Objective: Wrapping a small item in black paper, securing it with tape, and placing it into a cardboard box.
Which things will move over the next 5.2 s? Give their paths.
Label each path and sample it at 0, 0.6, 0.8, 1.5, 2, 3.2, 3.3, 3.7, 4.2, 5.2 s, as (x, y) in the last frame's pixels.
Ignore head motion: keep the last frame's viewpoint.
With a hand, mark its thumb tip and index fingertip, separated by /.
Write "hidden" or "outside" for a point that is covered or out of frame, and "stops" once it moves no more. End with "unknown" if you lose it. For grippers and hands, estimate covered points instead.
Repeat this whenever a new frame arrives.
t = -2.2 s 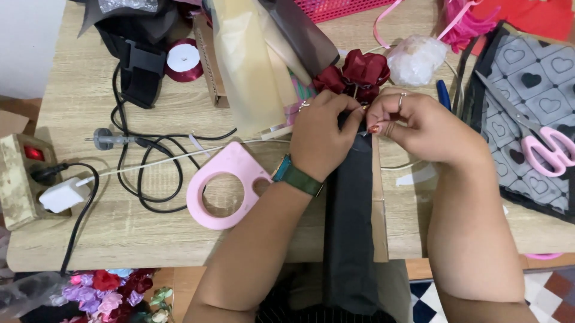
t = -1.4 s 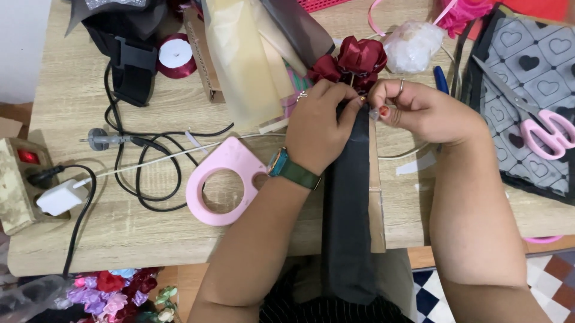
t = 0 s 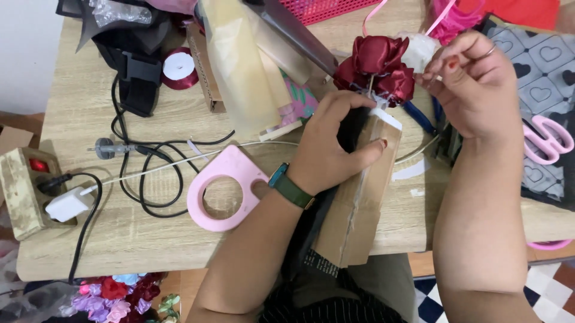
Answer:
cardboard bouquet box with red roses: (361, 179) (363, 133) (362, 104) (338, 36) (351, 35) stops
black wrapping paper: (310, 220) (332, 190) (326, 171) (306, 34) stops
white crumpled ball: (420, 51) (420, 51) (420, 51) (420, 51) (420, 51) (347, 102) (349, 104) (358, 116) (360, 120) (352, 127)
piece of clear tape: (438, 78) hidden hidden hidden hidden hidden hidden hidden (393, 112) hidden
left hand: (377, 143)/(374, 106) (354, 105)/(308, 77) (353, 98)/(285, 45) (362, 118)/(341, 77) (383, 123)/(377, 119) (366, 123)/(365, 120) (370, 126)/(368, 119) (379, 134)/(383, 107) (376, 142)/(340, 88) (373, 128)/(361, 109)
right hand: (444, 65)/(445, 60) (403, 124)/(409, 60) (378, 124)/(402, 58) (380, 36)/outside (399, 134)/(384, 111) (355, 160)/(361, 90) (375, 146)/(374, 88) (389, 114)/(397, 108) (398, 112)/(403, 100) (381, 99)/(386, 95)

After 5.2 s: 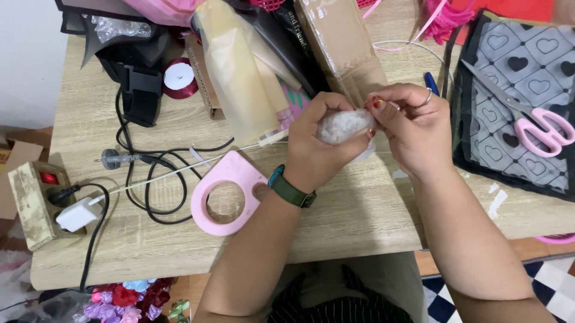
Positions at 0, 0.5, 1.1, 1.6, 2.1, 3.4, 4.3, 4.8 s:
cardboard bouquet box with red roses: (339, 40) (339, 40) (339, 40) (339, 40) (339, 40) (335, 46) (298, 83) (354, 109)
black wrapping paper: (296, 38) (296, 38) (296, 38) (296, 38) (296, 38) (296, 38) (339, 50) (413, 59)
white crumpled ball: (346, 127) (344, 139) (346, 151) (355, 147) (330, 135) (402, 71) (404, 64) (404, 64)
left hand: (367, 127)/(354, 109) (371, 140)/(355, 123) (379, 156)/(357, 134) (384, 152)/(375, 127) (339, 112)/(327, 106) (351, 111)/(326, 85) (308, 87)/(279, 66) (351, 124)/(342, 89)
right hand: (375, 99)/(379, 94) (368, 114)/(369, 108) (363, 135)/(343, 101) (370, 119)/(366, 85) (345, 163)/(336, 100) (387, 76)/(404, 24) (350, 145)/(352, 112) (414, 97)/(438, 32)

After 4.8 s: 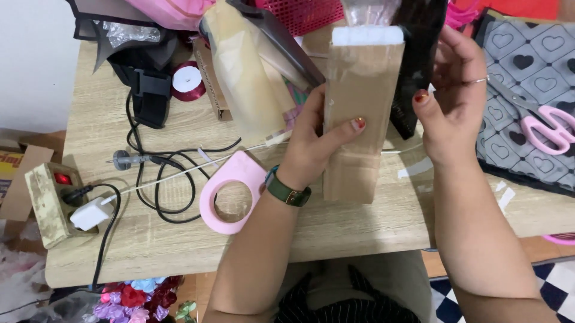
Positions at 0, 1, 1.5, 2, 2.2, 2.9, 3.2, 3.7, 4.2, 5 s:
cardboard bouquet box with red roses: (359, 108) (347, 88) (375, 82) (341, 49) (341, 42) (334, 42) stops
black wrapping paper: (418, 58) (466, 81) (475, 89) (453, 85) (450, 85) (372, 87) (373, 68) (361, 67) (349, 67) (362, 62)
piece of clear tape: hidden hidden hidden hidden hidden hidden hidden (353, 106) (366, 96) (367, 90)
left hand: (357, 122)/(347, 88) (364, 115)/(311, 76) (360, 98)/(338, 81) (342, 72)/(320, 47) (350, 87)/(361, 62) (358, 100)/(351, 119) (351, 102)/(348, 124) (338, 92)/(349, 109) (342, 94)/(354, 106) (338, 97)/(345, 111)
right hand: (419, 95)/(441, 31) (549, 46)/(521, 42) (561, 39)/outside (537, 44)/(502, 6) (535, 46)/(501, 5) (375, 113)/(396, 79) (336, 141)/(353, 119) (360, 113)/(364, 110) (383, 91)/(382, 92) (403, 80)/(399, 84)

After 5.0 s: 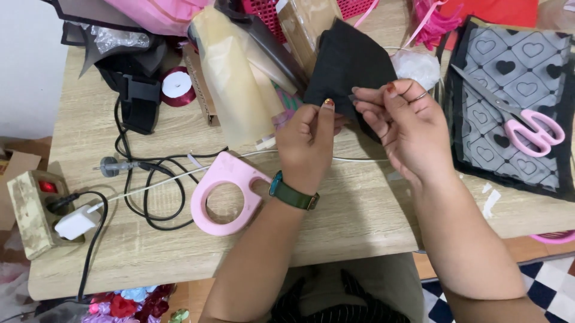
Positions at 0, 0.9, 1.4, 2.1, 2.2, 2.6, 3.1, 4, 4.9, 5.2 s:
black wrapping paper: (349, 70) (368, 187) (364, 217) (363, 225) stops
white crumpled ball: (417, 69) (417, 69) (403, 75) (399, 78) (373, 104) (347, 130) (336, 123) (343, 134) (324, 138) (330, 146)
piece of clear tape: (355, 97) hidden hidden hidden hidden (395, 97) hidden hidden hidden hidden
left hand: (326, 104)/(333, 118) (344, 144)/(306, 141) (318, 170)/(312, 149) (370, 133)/(353, 117) (368, 135)/(341, 101) (356, 147)/(331, 116) (344, 136)/(316, 111) (360, 145)/(341, 107) (357, 139)/(333, 115) (359, 145)/(344, 121)
right hand: (389, 87)/(385, 91) (451, 57)/(450, 59) (431, 63)/(428, 65) (440, 60)/(440, 58) (407, 90)/(406, 92) (403, 101)/(400, 99) (364, 128)/(365, 127) (380, 124)/(374, 124) (366, 143)/(350, 130) (389, 142)/(365, 131)

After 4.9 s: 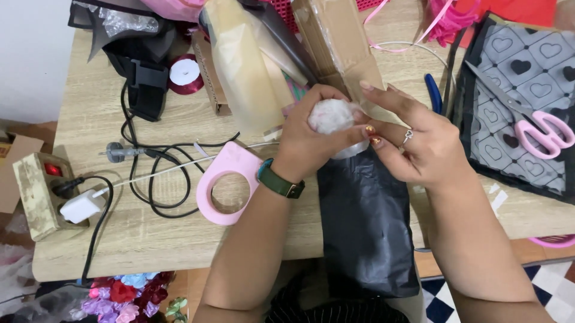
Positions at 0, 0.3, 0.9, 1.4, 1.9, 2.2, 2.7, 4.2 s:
white crumpled ball: (339, 126) (345, 134) (349, 139) (349, 136) (350, 138) (351, 138) (352, 137) (338, 125)
piece of clear tape: hidden hidden (376, 114) (372, 125) (378, 120) (375, 120) hidden hidden
left hand: (368, 131)/(344, 106) (370, 138)/(355, 113) (367, 147)/(359, 122) (369, 144)/(357, 119) (368, 144)/(360, 119) (370, 146)/(360, 121) (370, 149)/(354, 116) (359, 127)/(348, 111)
right hand: (377, 135)/(362, 122) (402, 134)/(377, 123) (433, 89)/(429, 66) (376, 132)/(380, 120) (385, 118)/(382, 111) (383, 108)/(385, 105) (368, 111)/(374, 108) (373, 124)/(366, 98)

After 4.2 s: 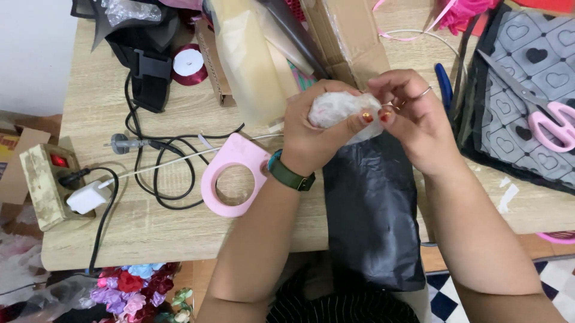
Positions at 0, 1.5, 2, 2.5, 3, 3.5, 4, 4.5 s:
black wrapping paper: (373, 209) (373, 209) (373, 209) (374, 205) (386, 177) (381, 172) (388, 163) (422, 212)
white crumpled ball: (346, 114) (349, 111) (429, 46) (432, 49) (417, 55) stops
left hand: (368, 116)/(357, 99) (346, 82)/(346, 69) (352, 92)/(347, 75) (360, 152)/(356, 119) (369, 119)/(366, 92) (348, 105)/(334, 99) (358, 104)/(340, 78) (343, 94)/(320, 84)
right hand: (382, 113)/(375, 85) (347, 135)/(381, 53) (419, 74)/(470, 24) (408, 79)/(442, 33) (418, 113)/(393, 99) (405, 125)/(401, 122) (386, 103)/(389, 97) (385, 96)/(393, 90)

